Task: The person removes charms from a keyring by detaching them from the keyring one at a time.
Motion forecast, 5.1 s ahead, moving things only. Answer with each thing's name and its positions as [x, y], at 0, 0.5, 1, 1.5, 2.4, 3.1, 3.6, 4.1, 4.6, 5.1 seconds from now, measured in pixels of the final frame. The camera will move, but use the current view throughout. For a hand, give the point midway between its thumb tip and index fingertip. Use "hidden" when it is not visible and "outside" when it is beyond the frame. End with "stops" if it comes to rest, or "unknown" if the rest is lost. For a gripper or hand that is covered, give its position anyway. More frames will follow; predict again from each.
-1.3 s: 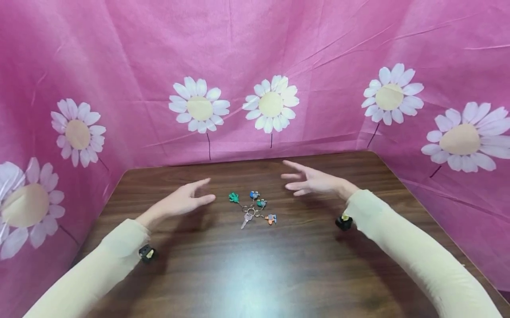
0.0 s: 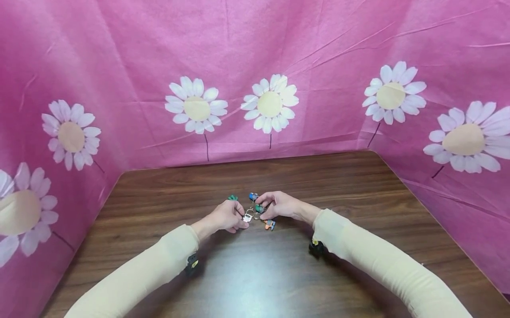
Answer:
green and white figure charm: [233, 198] [233, 198] [233, 198] [234, 198] [234, 200] [236, 200] [242, 207] [250, 216] [260, 227] [275, 218]
left hand: [250, 224] [250, 223] [250, 222] [248, 223] [248, 220] [252, 221] [249, 218] [250, 210] [252, 211] [254, 210]
right hand: [263, 213] [262, 213] [261, 216] [260, 217] [260, 217] [259, 217] [260, 213] [260, 197] [258, 209] [262, 209]

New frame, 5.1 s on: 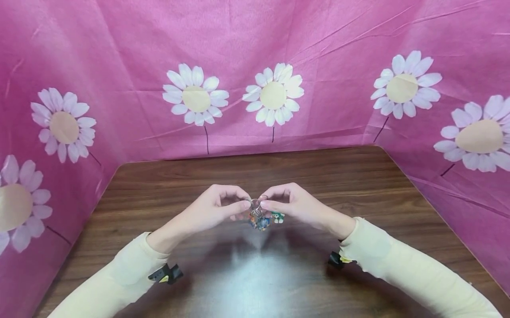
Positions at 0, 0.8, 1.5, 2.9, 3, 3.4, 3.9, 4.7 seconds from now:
green and white figure charm: [277, 217] [281, 218] [284, 209] [283, 215] stops
left hand: [255, 208] [256, 204] [258, 203] [256, 196] [256, 197] [260, 207] [261, 204] [256, 203]
right hand: [264, 207] [266, 207] [270, 195] [267, 201] [267, 201] [268, 201] [266, 206] [264, 209]

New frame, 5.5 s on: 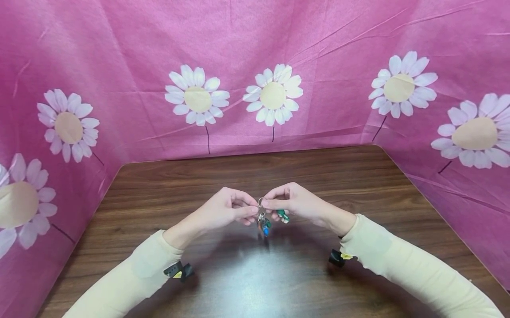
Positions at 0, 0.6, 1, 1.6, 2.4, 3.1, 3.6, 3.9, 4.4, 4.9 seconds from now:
keyring with key and colorful charms: [263, 217] [260, 217] [258, 206] [264, 214] [261, 206] [260, 214] [260, 211] [257, 218] stops
green and white figure charm: [283, 216] [281, 213] [282, 213] [284, 216] [281, 215] [282, 213] [280, 222] [280, 228] [275, 230] [273, 223]
left hand: [264, 213] [260, 209] [259, 199] [266, 209] [262, 201] [262, 207] [261, 203] [261, 207] stops
right hand: [266, 208] [267, 203] [267, 204] [270, 207] [268, 205] [268, 200] [268, 212] [268, 220] [268, 221] [268, 217]

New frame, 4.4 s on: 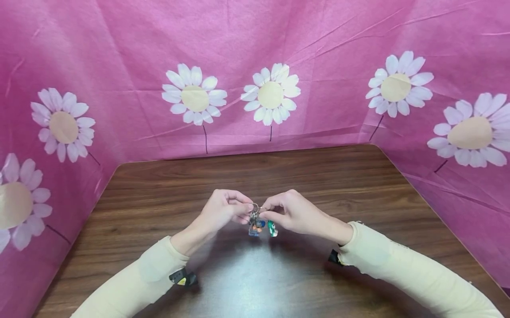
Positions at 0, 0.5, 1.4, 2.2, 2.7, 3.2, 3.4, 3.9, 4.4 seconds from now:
keyring with key and colorful charms: [255, 220] [257, 219] [255, 212] [253, 212] [234, 225] [240, 227] [244, 225] stops
green and white figure charm: [273, 229] [271, 222] [276, 239] [282, 212] [301, 202] [299, 200] stops
left hand: [258, 208] [259, 209] [259, 201] [252, 201] [235, 215] [239, 216] [243, 214] stops
right hand: [265, 221] [265, 216] [264, 228] [282, 198] [310, 196] [303, 190] [300, 186] [299, 185] [297, 183]

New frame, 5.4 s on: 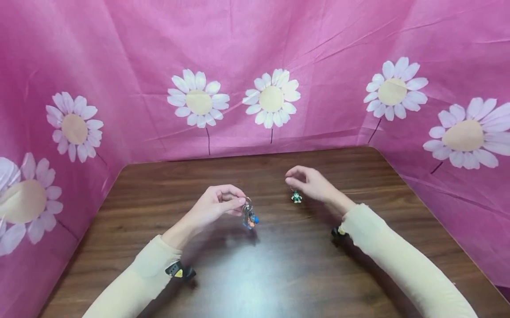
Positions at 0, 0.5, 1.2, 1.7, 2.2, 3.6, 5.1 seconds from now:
keyring with key and colorful charms: [249, 214] [256, 204] [263, 215] [264, 211] [262, 212] [257, 208] [256, 209]
left hand: [250, 203] [259, 192] [264, 198] [264, 203] [262, 200] [259, 198] [257, 200]
right hand: [292, 180] [264, 204] [268, 206] [269, 205] [268, 206] stops

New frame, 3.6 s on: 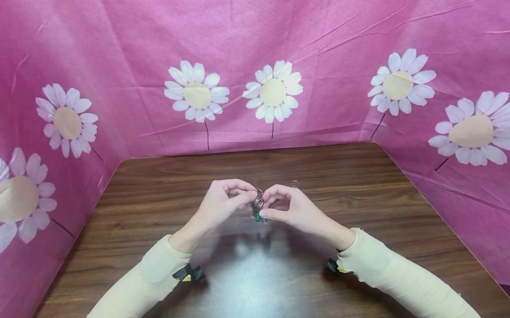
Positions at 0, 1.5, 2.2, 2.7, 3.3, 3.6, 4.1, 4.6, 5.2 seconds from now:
keyring with key and colorful charms: [258, 206] [258, 206] [260, 209] [266, 215] [267, 215] [263, 208] [263, 208] [264, 208] [260, 205]
left hand: [261, 195] [258, 198] [261, 200] [267, 213] [267, 207] [262, 202] [262, 201] [263, 203] [261, 198]
right hand: [266, 209] [269, 207] [267, 204] [269, 204] [268, 202] stops

